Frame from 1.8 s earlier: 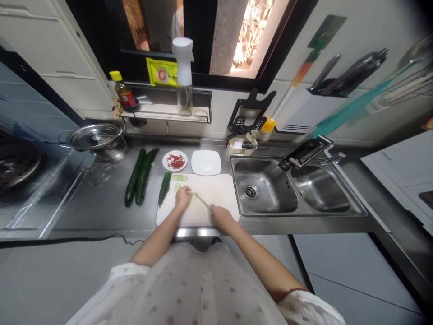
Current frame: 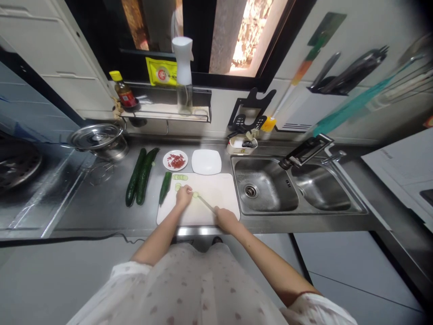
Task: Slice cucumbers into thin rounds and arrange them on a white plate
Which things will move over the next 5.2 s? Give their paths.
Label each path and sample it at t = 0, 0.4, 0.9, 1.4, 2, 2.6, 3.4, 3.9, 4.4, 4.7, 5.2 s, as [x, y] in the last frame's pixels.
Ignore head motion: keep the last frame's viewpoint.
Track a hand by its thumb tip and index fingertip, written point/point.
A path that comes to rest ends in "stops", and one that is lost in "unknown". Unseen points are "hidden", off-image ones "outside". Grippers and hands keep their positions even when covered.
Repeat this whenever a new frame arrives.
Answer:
kitchen knife: [208, 206] [206, 202] [205, 202] [205, 203] [205, 200] [208, 205] [215, 196] stops
cucumber slice: [196, 194] [195, 193] [195, 194] [195, 194] [195, 194] [196, 195] [196, 193] [182, 187] stops
left hand: [189, 193]/[191, 191] [190, 193]/[191, 191] [190, 193]/[191, 191] [190, 193]/[191, 191] [190, 193]/[191, 191] [191, 195]/[192, 191] [193, 194]/[194, 193] [180, 190]/[181, 190] [174, 189]/[177, 190] stops
right hand: [219, 215]/[216, 213] [216, 212]/[213, 211] [216, 210]/[213, 210] [216, 212]/[213, 211] [215, 205]/[213, 206] [219, 214]/[216, 212] [221, 207]/[220, 205] stops

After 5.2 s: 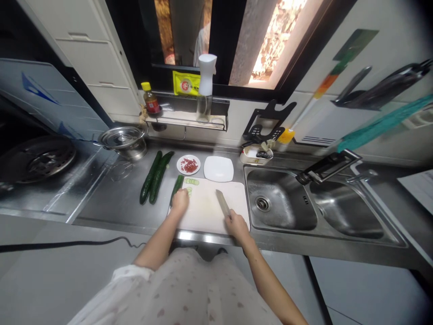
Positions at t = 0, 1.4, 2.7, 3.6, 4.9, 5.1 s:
kitchen knife: [224, 205] [223, 205] [220, 215] [219, 212] stops
cucumber slice: [196, 182] [199, 184] [206, 202] stops
left hand: [185, 194]/[187, 195] [198, 184]/[197, 183] [201, 200]/[202, 197] stops

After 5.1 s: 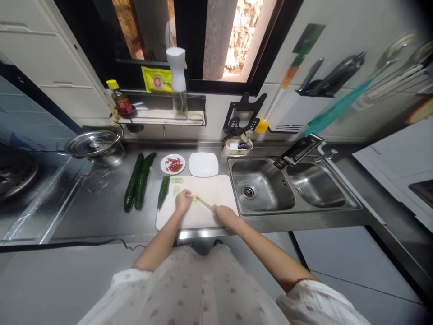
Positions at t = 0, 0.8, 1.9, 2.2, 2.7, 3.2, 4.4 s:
kitchen knife: [208, 206] [210, 207] [209, 206] [207, 205] [208, 206] [213, 210] [214, 195]
cucumber slice: [196, 199] [195, 198] [195, 197] [195, 198] [196, 198] [196, 199] [183, 199]
left hand: [190, 197]/[190, 194] [190, 197]/[190, 194] [190, 197]/[190, 194] [190, 197]/[190, 194] [189, 197]/[191, 194] [192, 198]/[192, 195] [182, 199]/[182, 200]

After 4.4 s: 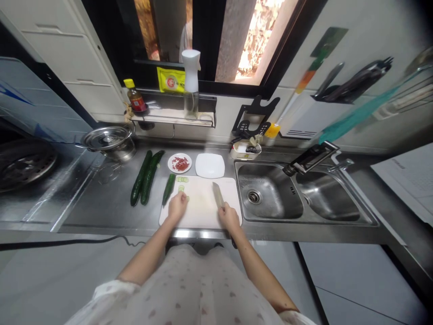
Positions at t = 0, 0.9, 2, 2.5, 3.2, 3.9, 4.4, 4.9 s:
kitchen knife: [219, 197] [219, 197] [218, 198] [218, 198] [212, 202] [208, 213] [207, 213] [205, 210]
cucumber slice: [185, 180] [185, 180] [187, 177] [198, 192] [197, 202] stops
left hand: [187, 198]/[186, 199] [179, 195]/[180, 196] [185, 179]/[186, 178] [196, 191]/[195, 191] [192, 202]/[193, 200] stops
right hand: [222, 209]/[222, 209] [222, 209]/[222, 208] [222, 209]/[222, 208] [222, 209]/[222, 208] [220, 212]/[219, 211] [217, 223]/[216, 220] [217, 223]/[214, 221] [214, 220]/[212, 218]

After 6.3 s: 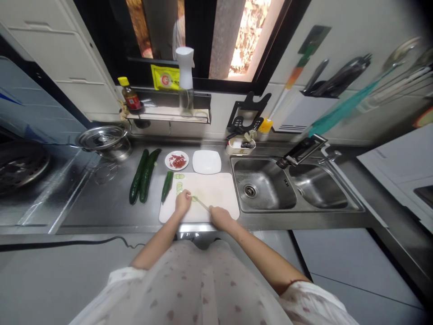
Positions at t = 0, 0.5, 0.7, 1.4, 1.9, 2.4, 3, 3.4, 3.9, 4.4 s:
kitchen knife: [204, 205] [208, 208] [206, 207] [208, 203] [216, 190] stops
cucumber slice: [194, 199] [194, 198] [194, 198] [195, 199] [195, 197] [195, 196] [184, 195] [180, 194] [180, 194] hidden
left hand: [189, 197]/[190, 195] [188, 197]/[190, 195] [188, 197]/[190, 195] [189, 198]/[191, 195] [192, 198]/[191, 196] [192, 197]/[193, 197] [181, 195]/[182, 197] [175, 195]/[177, 196] [175, 194]/[177, 196] [179, 186]/[180, 184]
right hand: [214, 213]/[211, 213] [218, 218]/[216, 217] [217, 217]/[214, 216] [216, 210]/[214, 210] [218, 199]/[217, 199] stops

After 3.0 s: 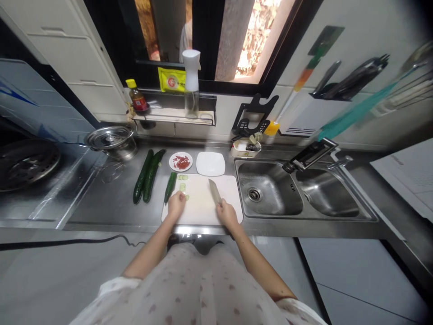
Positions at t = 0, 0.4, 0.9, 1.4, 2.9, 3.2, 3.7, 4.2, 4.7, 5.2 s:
kitchen knife: [216, 193] [216, 194] [216, 193] [216, 194] [213, 194] [212, 197] [212, 210] stops
cucumber slice: [185, 178] [185, 178] [185, 178] [185, 178] [200, 200] stops
left hand: [184, 197]/[184, 198] [178, 196]/[180, 197] [178, 196]/[180, 197] [182, 188]/[183, 185] [197, 200]/[198, 199] [195, 200]/[196, 198] stops
right hand: [219, 205]/[219, 204] [219, 205]/[219, 204] [219, 205]/[219, 204] [219, 205]/[219, 204] [218, 205]/[218, 205] [219, 208]/[219, 208] [223, 219]/[221, 217] [222, 220]/[220, 217] stops

